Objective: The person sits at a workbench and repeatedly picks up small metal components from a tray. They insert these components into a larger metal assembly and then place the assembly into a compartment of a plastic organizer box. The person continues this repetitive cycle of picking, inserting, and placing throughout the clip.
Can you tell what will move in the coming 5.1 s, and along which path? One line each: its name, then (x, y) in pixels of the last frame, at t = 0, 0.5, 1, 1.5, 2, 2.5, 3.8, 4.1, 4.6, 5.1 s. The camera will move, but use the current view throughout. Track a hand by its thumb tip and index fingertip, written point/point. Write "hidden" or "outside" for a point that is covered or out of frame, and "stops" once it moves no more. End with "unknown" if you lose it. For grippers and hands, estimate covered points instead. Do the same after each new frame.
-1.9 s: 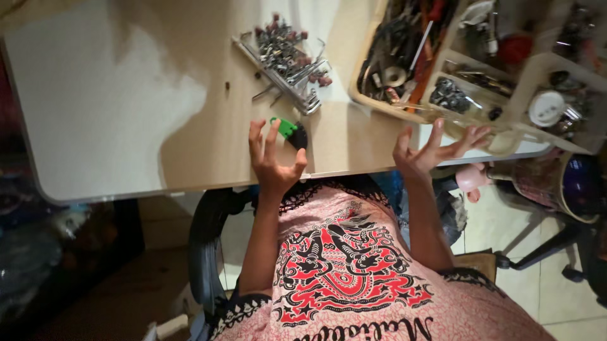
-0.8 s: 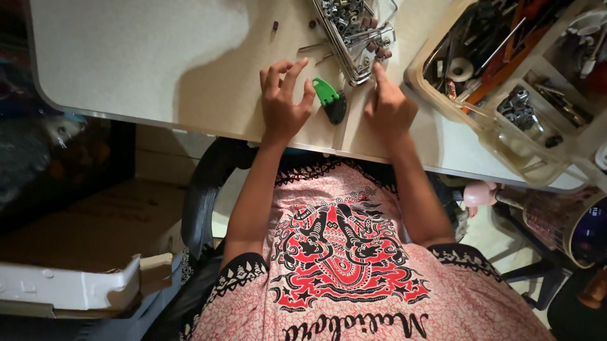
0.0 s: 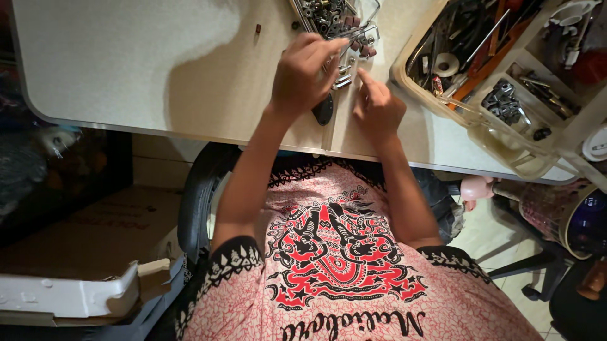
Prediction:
small silver metal clip: (352, 62) (352, 62) (352, 62) (365, 61) (374, 107) (387, 126) (378, 125) (377, 125) (414, 133) (486, 118)
left hand: (335, 60)/(342, 43) (343, 61)/(339, 63) (342, 66)/(341, 70) (358, 66)/(360, 56) (377, 110)/(377, 97) (387, 128)/(394, 117) (376, 125)/(384, 120) (373, 127)/(384, 119) (375, 126)/(384, 113) (376, 125)/(385, 110)
right hand: (364, 92)/(360, 69) (363, 93)/(357, 66) (362, 93)/(358, 69) (370, 88)/(370, 68) (381, 113)/(369, 107) (393, 130)/(377, 138) (382, 128)/(368, 135) (382, 128)/(369, 135) (419, 138)/(411, 132) (486, 123)/(500, 122)

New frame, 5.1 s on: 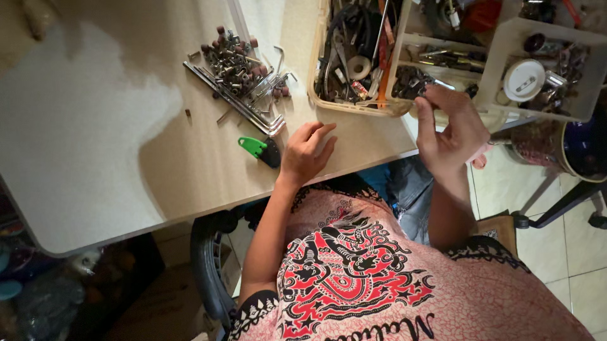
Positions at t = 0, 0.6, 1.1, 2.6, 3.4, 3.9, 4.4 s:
small silver metal clip: (420, 94) (409, 71) hidden hidden hidden hidden hidden
left hand: (333, 140)/(332, 125) (337, 132)/(335, 116) (338, 131)/(336, 113) (286, 156)/(278, 150) (260, 104)/(260, 107) (257, 108)/(263, 108) (290, 115)/(291, 105)
right hand: (422, 99)/(432, 93) (412, 75)/(419, 68) (414, 75)/(421, 71) (323, 143)/(322, 136) (312, 140)/(306, 123) (313, 142)/(310, 127) (318, 139)/(313, 124)

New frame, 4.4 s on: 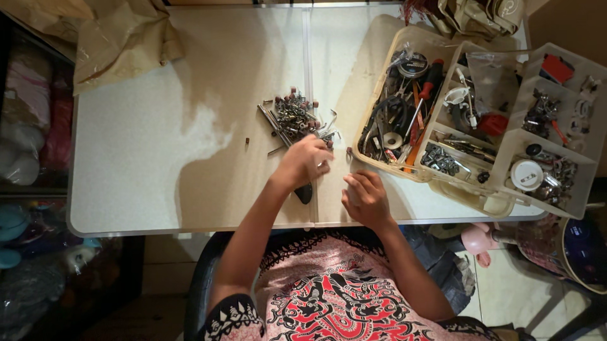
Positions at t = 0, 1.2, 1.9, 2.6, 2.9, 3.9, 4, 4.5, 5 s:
small silver metal clip: (329, 153) (353, 185) (393, 181) (416, 164) (408, 160) hidden hidden hidden hidden
left hand: (327, 166)/(331, 159) (356, 191)/(357, 168) (348, 180)/(353, 166) (345, 182)/(354, 166) (344, 183)/(355, 165) (345, 183)/(355, 164) (345, 183)/(357, 165) (346, 183)/(358, 168) (347, 184)/(360, 170)
right hand: (345, 191)/(345, 177) (354, 188)/(356, 183) (389, 188)/(396, 184) (416, 168)/(420, 161) (409, 164)/(414, 157) (412, 169)/(421, 158) (419, 171)/(428, 159) (411, 168)/(418, 154) (388, 164)/(417, 138)

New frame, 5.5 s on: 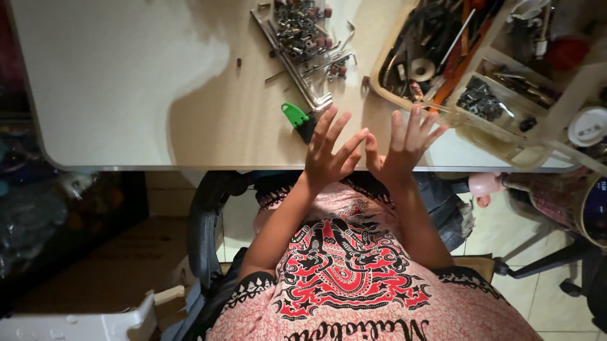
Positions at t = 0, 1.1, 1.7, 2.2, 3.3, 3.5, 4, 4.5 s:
small silver metal clip: hidden hidden hidden hidden hidden (311, 39) (318, 50) (318, 55)
left hand: (357, 143)/(364, 129) (309, 64)/(312, 41) (306, 47)/(307, 53) (310, 47)/(311, 54) (298, 55)/(317, 46) (304, 62)/(323, 48) (314, 65)/(326, 49) (317, 67)/(326, 46)
right hand: (371, 134)/(400, 111) (361, 116)/(373, 96) (357, 116)/(367, 95) stops

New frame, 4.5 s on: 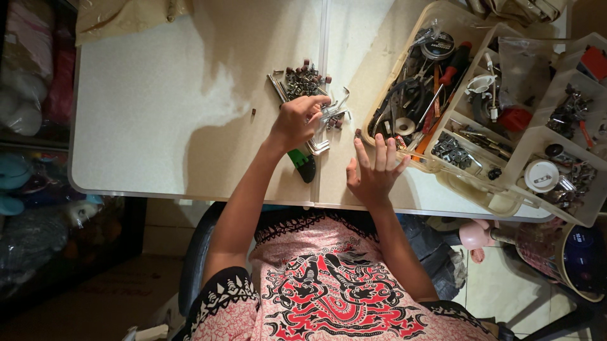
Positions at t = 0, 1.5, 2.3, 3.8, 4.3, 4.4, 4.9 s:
small silver metal clip: (321, 105) (407, 179) (454, 159) hidden hidden hidden hidden
left hand: (319, 114)/(327, 98) (386, 174)/(399, 150) (374, 156)/(384, 142) (371, 160)/(386, 144) stops
right hand: (354, 160)/(359, 141) (410, 180)/(416, 174) (457, 162)/(461, 159) (440, 152)/(464, 127) (436, 152)/(445, 136) (436, 150)/(437, 139) (430, 152)/(436, 134)

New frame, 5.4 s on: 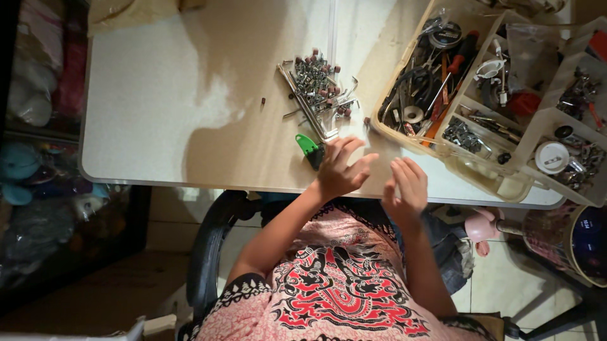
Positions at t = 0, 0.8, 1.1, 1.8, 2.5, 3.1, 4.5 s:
left hand: (368, 166)/(374, 154) (325, 168)/(326, 160) (307, 155)/(308, 147) (320, 105)/(316, 104) (323, 108)/(321, 106) (322, 106)/(320, 106) (330, 115)/(329, 116)
right hand: (391, 174)/(393, 162) (345, 165)/(345, 145) (346, 166)/(347, 146) (350, 165)/(349, 142) (350, 163)/(350, 140) (354, 163)/(354, 140) (345, 161)/(343, 141)

